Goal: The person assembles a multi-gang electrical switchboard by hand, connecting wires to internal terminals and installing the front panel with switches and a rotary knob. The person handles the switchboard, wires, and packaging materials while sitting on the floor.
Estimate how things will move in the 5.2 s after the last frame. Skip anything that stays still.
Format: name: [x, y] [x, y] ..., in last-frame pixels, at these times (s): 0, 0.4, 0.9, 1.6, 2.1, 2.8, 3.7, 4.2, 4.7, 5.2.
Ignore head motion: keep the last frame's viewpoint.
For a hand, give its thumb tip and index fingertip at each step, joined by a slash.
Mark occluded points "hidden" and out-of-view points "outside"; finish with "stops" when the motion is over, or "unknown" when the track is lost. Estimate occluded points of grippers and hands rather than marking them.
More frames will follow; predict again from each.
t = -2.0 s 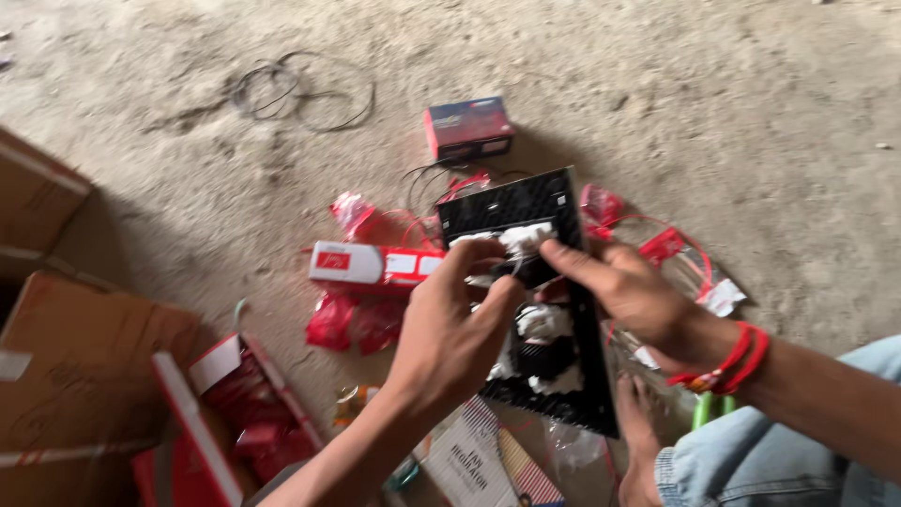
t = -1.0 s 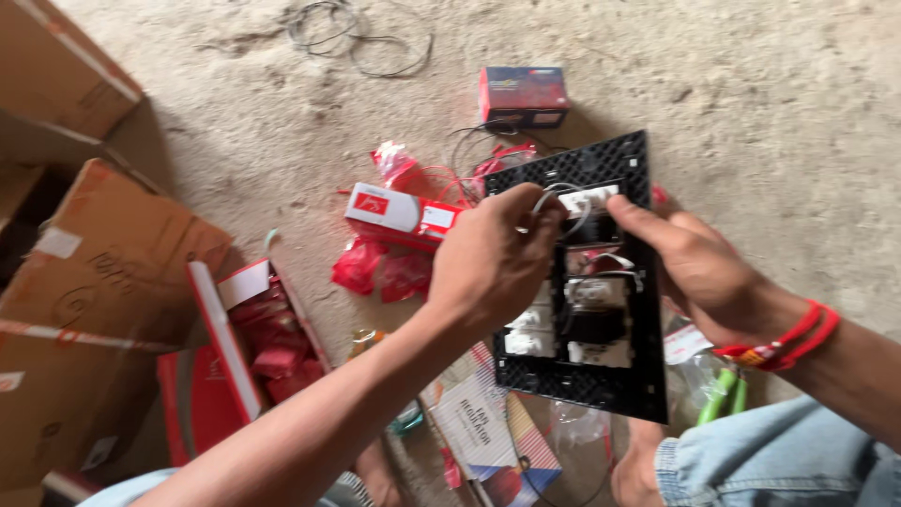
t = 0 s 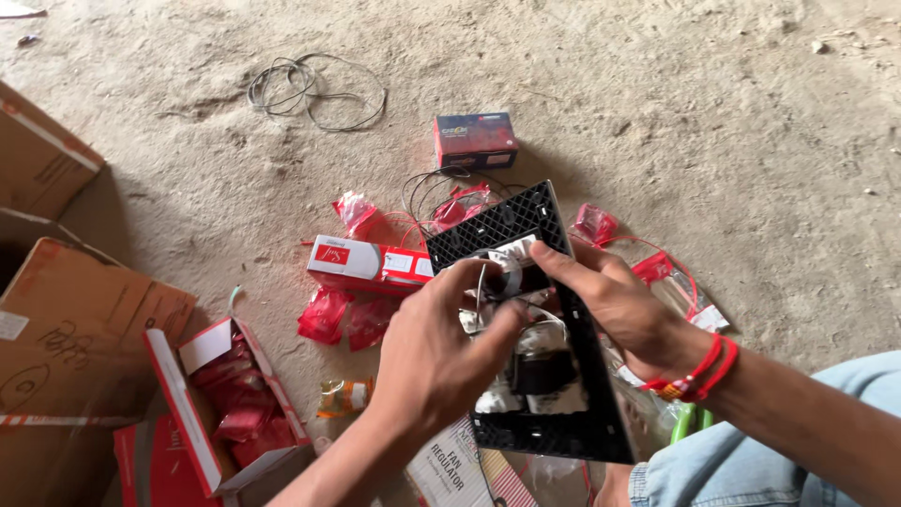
black and white electrical switchboard: [532, 327] [532, 324] [531, 339] [519, 312] [517, 337] [502, 297] [517, 302] [514, 302] [513, 304] [532, 298]
left hand: [511, 309]/[494, 274] [527, 306]/[508, 263] [535, 318]/[517, 282] [468, 242]/[449, 191] [478, 257]/[439, 265] [456, 239]/[420, 261] [465, 256]/[431, 282] [477, 265]/[440, 283] [491, 272]/[449, 283] [507, 268]/[466, 277]
right hand: [540, 250]/[512, 260] [552, 234]/[525, 264] [565, 241]/[534, 287] [549, 225]/[519, 270] [527, 284]/[513, 301] [550, 254]/[551, 225] [521, 304]/[528, 233] [516, 302]/[526, 223] [516, 308]/[531, 217] [533, 303]/[545, 228]

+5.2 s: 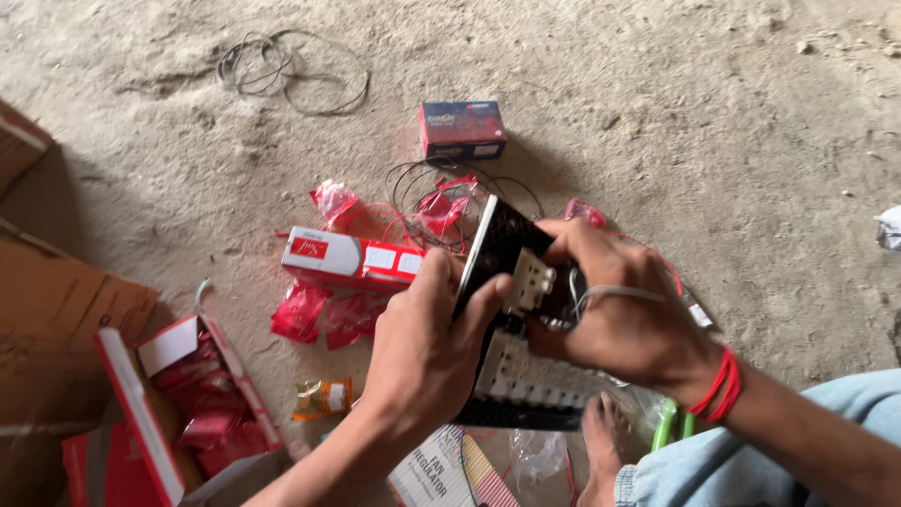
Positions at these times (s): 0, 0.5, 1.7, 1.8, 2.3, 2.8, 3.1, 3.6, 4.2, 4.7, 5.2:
black and white electrical switchboard: [527, 321] [514, 334] [505, 358] [503, 358] [501, 352] [489, 311] [471, 335] [464, 349] [477, 351] [470, 344] [478, 346]
left hand: [499, 288]/[455, 296] [478, 284]/[440, 305] [477, 301]/[446, 325] [475, 302]/[440, 329] [472, 301]/[438, 334] [476, 329]/[486, 303] [462, 312]/[464, 311] [431, 321]/[434, 303] [450, 316]/[460, 302] [417, 289]/[426, 282] [434, 269]/[446, 284]
right hand: [527, 326]/[541, 246] [511, 330]/[530, 259] [509, 357]/[498, 237] [505, 358]/[495, 238] [502, 344]/[508, 264] [509, 305]/[538, 207] [491, 323]/[524, 205] [482, 324]/[507, 235] [497, 322]/[510, 233] [506, 335]/[523, 228] [499, 335]/[518, 221]

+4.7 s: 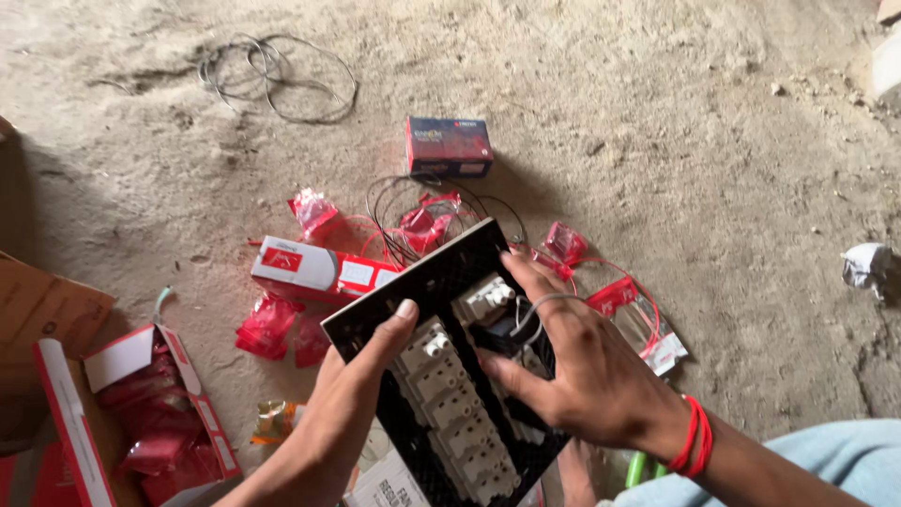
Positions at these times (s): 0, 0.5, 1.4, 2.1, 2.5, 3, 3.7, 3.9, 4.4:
black and white electrical switchboard: [453, 373] [462, 378] [437, 408] [499, 359] [501, 363] [513, 361] [513, 369] [511, 369] [514, 385]
left hand: [400, 313]/[410, 304] [418, 293]/[431, 307] [428, 279]/[442, 317] [437, 341]/[480, 350] [439, 376]/[461, 387] [470, 422]/[489, 423] [470, 444]/[502, 419] [475, 447]/[502, 422] [495, 469]/[539, 393]
right hand: [492, 366]/[514, 252] [484, 367]/[510, 247] [475, 410]/[478, 331] [514, 340]/[535, 240] [512, 348]/[525, 240] [520, 364]/[527, 240] [521, 373]/[512, 256] [522, 375]/[515, 263] [521, 384]/[497, 279]

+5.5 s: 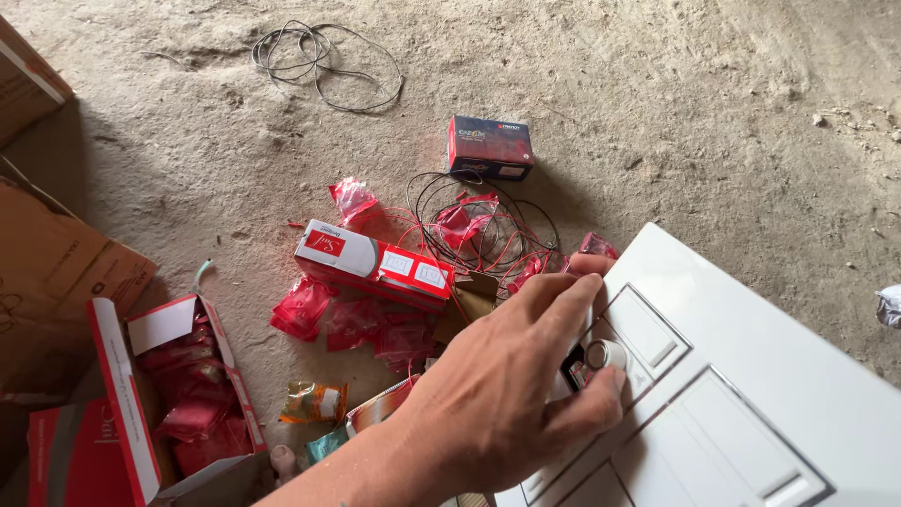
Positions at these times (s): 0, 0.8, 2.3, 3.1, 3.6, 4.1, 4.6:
black and white electrical switchboard: [690, 415] [687, 416] [566, 396] [569, 407] [547, 402] [525, 362] [533, 380]
left hand: [612, 387]/[591, 291] [608, 380]/[589, 285] [565, 356]/[589, 308] [570, 342]/[583, 294] [568, 380]/[577, 362] [477, 272]/[523, 318] [515, 371]/[525, 368]
right hand: [576, 337]/[561, 256] [560, 348]/[550, 264] [589, 397]/[582, 290] [583, 365]/[574, 281] [578, 364]/[580, 321] [551, 338]/[579, 264] [544, 385]/[554, 263]

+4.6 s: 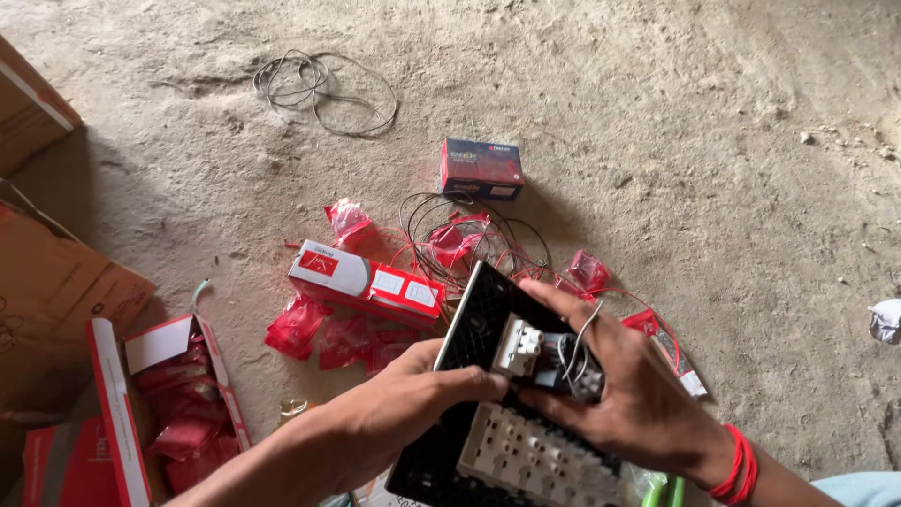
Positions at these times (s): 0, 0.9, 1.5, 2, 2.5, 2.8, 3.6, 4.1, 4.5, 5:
black and white electrical switchboard: [514, 397] [520, 399] [526, 407] [526, 413] [522, 408] [519, 411] [529, 410] [525, 399] stops
left hand: [497, 388]/[508, 386] [510, 380]/[518, 367] [503, 379]/[509, 381] [504, 388]/[511, 387] [501, 386]/[508, 385] [501, 389]/[513, 385] [496, 382]/[509, 389] [493, 369]/[499, 379] [496, 368]/[498, 383] [500, 370]/[508, 377]
right hand: [524, 402]/[532, 284] [536, 392]/[547, 272] [536, 397]/[547, 291] [529, 404]/[532, 290] [525, 394]/[541, 297] [524, 391]/[547, 320] [525, 387]/[528, 314] [533, 391]/[539, 323] [524, 387]/[543, 320] [535, 391]/[558, 328]

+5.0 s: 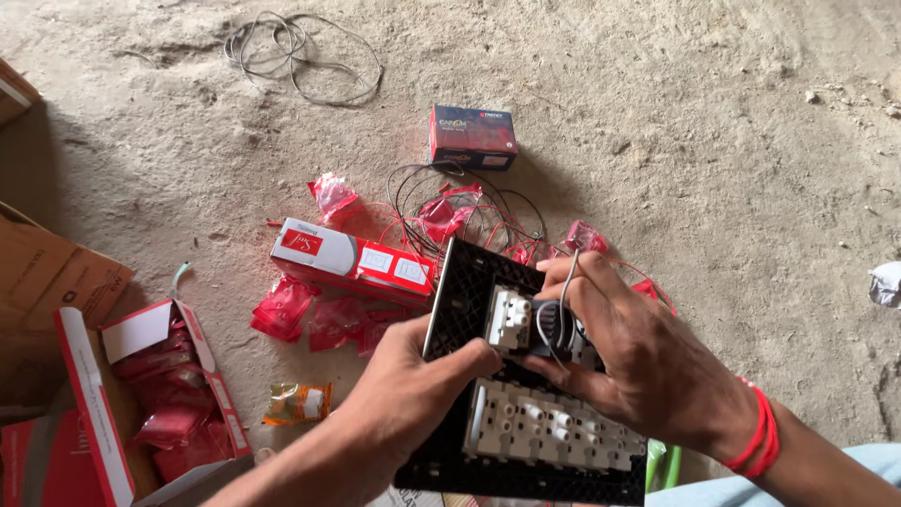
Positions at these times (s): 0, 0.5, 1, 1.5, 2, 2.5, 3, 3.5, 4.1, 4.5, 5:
left hand: [493, 347]/[502, 354] [497, 360]/[503, 360] [492, 375]/[509, 333] [477, 364]/[489, 347] [491, 363]/[504, 345] [512, 366]/[515, 343] [519, 374]/[521, 346] [510, 361]/[520, 344] [498, 367]/[511, 360] stops
right hand: [530, 367]/[554, 301] [518, 371]/[545, 300] [533, 373]/[566, 306] [559, 385]/[592, 286] [547, 371]/[563, 290] [540, 370]/[563, 286] [539, 377]/[571, 255] [548, 376]/[546, 245] [558, 388]/[549, 271] [548, 385]/[562, 282] [541, 384]/[545, 271]

